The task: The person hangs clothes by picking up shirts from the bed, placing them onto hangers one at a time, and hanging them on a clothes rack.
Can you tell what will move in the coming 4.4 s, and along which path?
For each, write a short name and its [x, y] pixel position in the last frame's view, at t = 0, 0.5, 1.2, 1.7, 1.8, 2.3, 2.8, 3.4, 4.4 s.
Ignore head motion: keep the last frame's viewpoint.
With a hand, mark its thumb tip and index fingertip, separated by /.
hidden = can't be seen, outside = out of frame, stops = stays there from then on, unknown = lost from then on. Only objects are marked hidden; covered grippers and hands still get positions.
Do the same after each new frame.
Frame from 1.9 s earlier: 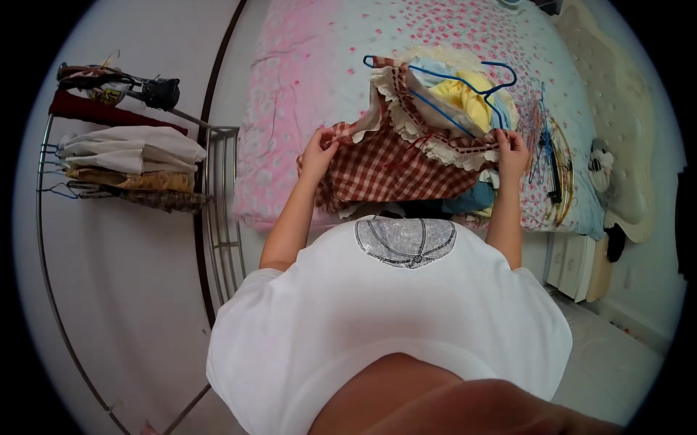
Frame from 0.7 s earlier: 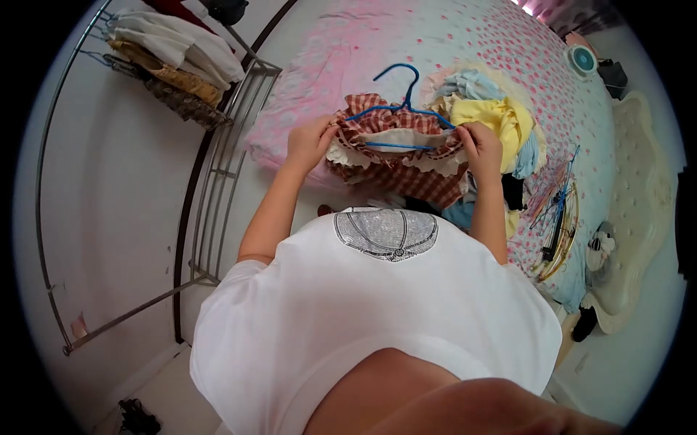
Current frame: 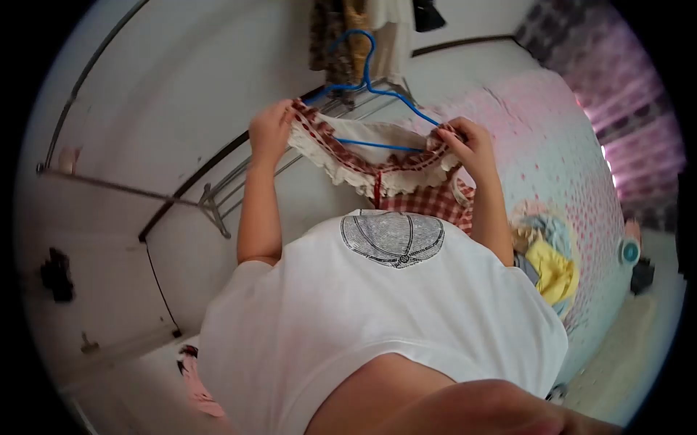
red gingham top with white lace: [397, 187] [306, 144] [297, 121] [294, 126] [293, 126] [309, 128] [309, 106] [279, 117] [274, 127]
dark blue hanger: [368, 100] [263, 83] [268, 69] [291, 81] [293, 82] [307, 78] [344, 55] [321, 68] [272, 81]
left hand: [294, 110]/[290, 104] [220, 121]/[215, 119] [230, 108]/[217, 99] [244, 99]/[243, 97] [247, 96]/[246, 94] [281, 124]/[275, 109] [274, 90]/[284, 83] [219, 100]/[222, 93] [218, 114]/[209, 114]
right hand: [442, 131]/[445, 132] [331, 71]/[335, 68] [323, 58]/[326, 56] [340, 85]/[343, 84] [343, 86]/[344, 86] [349, 67]/[352, 65] [364, 48]/[368, 46] [343, 56]/[344, 55] [321, 70]/[324, 68]

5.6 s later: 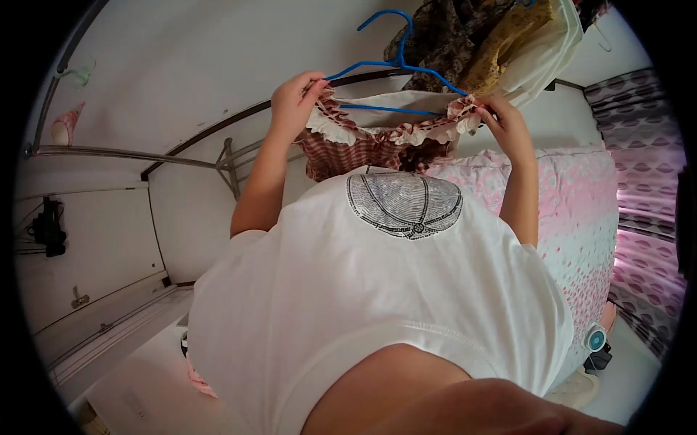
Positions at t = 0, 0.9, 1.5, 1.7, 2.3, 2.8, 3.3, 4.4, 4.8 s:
red gingham top with white lace: [381, 139] [381, 122] [379, 1] outside [416, 32] [419, 28] outside [423, 65] [423, 65]
dark blue hanger: [397, 76] [394, 47] outside hidden outside outside outside stops
left hand: [326, 83]/[325, 78] [324, 45]/[322, 43] outside outside outside outside [483, 15]/outside unknown
right hand: [478, 109]/[480, 102] [475, 101]/[469, 100] outside outside outside outside outside [441, 292]/[463, 296] [445, 311]/[463, 317]

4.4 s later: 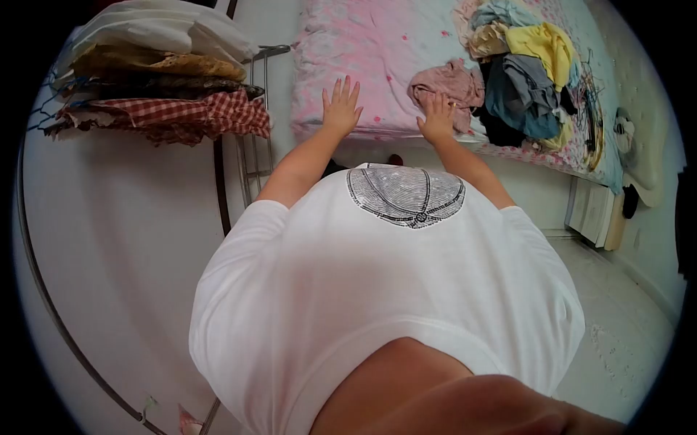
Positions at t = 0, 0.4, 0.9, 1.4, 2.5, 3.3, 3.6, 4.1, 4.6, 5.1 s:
dusty pink blouse: [446, 89] [446, 89] [447, 86] [447, 87] [460, 91] [503, 46] [496, 30] [505, 41] [494, 43] [506, 48]
right hand: [420, 119]/[429, 93] [447, 119]/[460, 99] [448, 102]/[461, 83] [452, 97]/[457, 81] [489, 88]/[490, 75] [543, 39]/[542, 29] [549, 33]/[548, 25] [540, 20]/[536, 11] [538, 41]/[533, 32] [549, 32]/[544, 30]

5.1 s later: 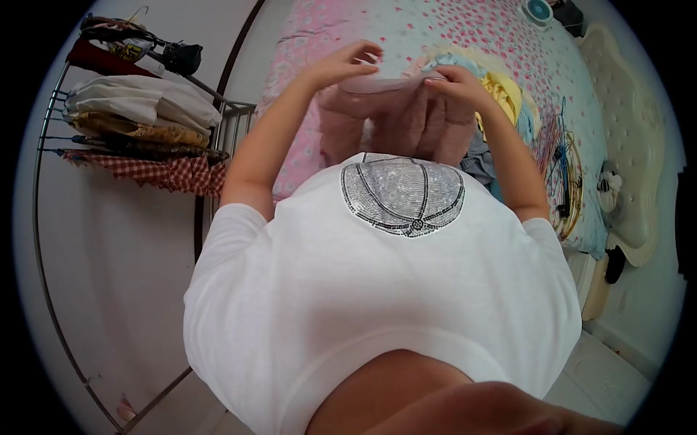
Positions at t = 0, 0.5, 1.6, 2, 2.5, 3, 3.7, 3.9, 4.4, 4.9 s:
dusty pink blouse: [397, 117] [424, 120] [407, 138] [415, 136] [502, 145] [524, 153] [536, 149] [535, 148] [535, 148] [502, 151]
light blue hanger: hidden hidden hidden hidden hidden [578, 152] [569, 147] [574, 146] [572, 122] [534, 110]
left hand: [377, 67]/[381, 61] [376, 94]/[361, 89] [347, 101]/[350, 90] [363, 96]/[358, 96] [468, 102]/[462, 105] [519, 125]/[514, 129] [523, 118]/[520, 123] [523, 116]/[520, 121] [524, 114]/[520, 116] [478, 90]/[455, 86]
right hand: [428, 84]/[429, 84] [457, 93]/[464, 92] [482, 133]/[482, 126] [478, 143]/[482, 140] [558, 148]/[561, 150] [562, 171]/[565, 164] [558, 170]/[564, 178] [562, 172]/[572, 179] [563, 163]/[575, 154] [561, 178]/[560, 152]

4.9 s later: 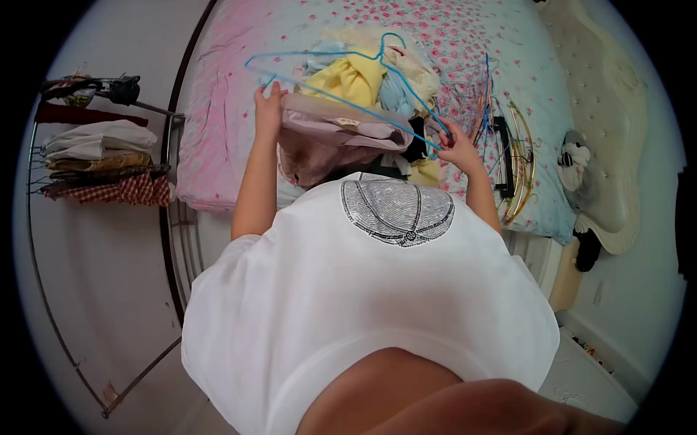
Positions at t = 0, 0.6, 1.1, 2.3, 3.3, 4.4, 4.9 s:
dusty pink blouse: [338, 136] [309, 159] [285, 153] [295, 139] [278, 122] [299, 136] [298, 135]
light blue hanger: [365, 78] [359, 120] [364, 130] [361, 118] [300, 59] [282, 111] [269, 118]
left hand: [277, 84]/[269, 85] [278, 119]/[278, 110] [248, 115]/[249, 113] [270, 108]/[279, 96] [245, 84]/[247, 69] [239, 128]/[253, 107] [250, 128]/[251, 122]
right hand: [436, 153]/[435, 120] [404, 116]/[402, 108] [406, 107]/[395, 111] [396, 103]/[391, 106] [334, 106]/[338, 87] [402, 100]/[401, 91] [402, 86]/[398, 81]

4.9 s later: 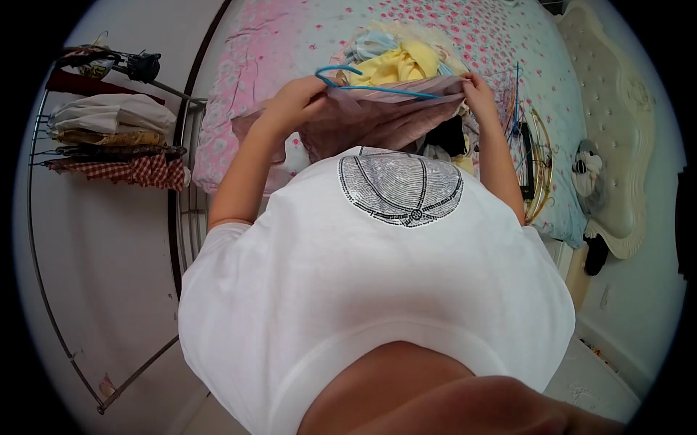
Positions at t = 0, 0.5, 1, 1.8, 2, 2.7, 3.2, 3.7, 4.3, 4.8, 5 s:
dusty pink blouse: [365, 114] [358, 127] [297, 127] [323, 136] [306, 143] [145, 215] [111, 255] [113, 234] [103, 247] [95, 252] [88, 243]
light blue hanger: [348, 89] [368, 100] [288, 104] [307, 124] [291, 122] [124, 203] [102, 250] [97, 234] [88, 258] [79, 257] [69, 245]
left hand: [322, 97]/[322, 92] [346, 109]/[343, 101] [270, 115]/[278, 102] [287, 130]/[288, 124] [273, 129]/[276, 119] [120, 221]/[114, 214] [108, 279]/[108, 281] [102, 254]/[95, 251] [94, 276]/[96, 277] [84, 274]/[86, 275] [78, 273]/[79, 276]
right hand: [462, 82]/[458, 77] [411, 98]/[407, 88] [356, 109]/[353, 92] [374, 129]/[367, 120] [355, 124]/[347, 116] [148, 158]/[135, 153] [102, 208]/[101, 204] [100, 189]/[104, 181] [83, 217]/[83, 209] [72, 218]/[71, 214] [69, 203]/[69, 198]

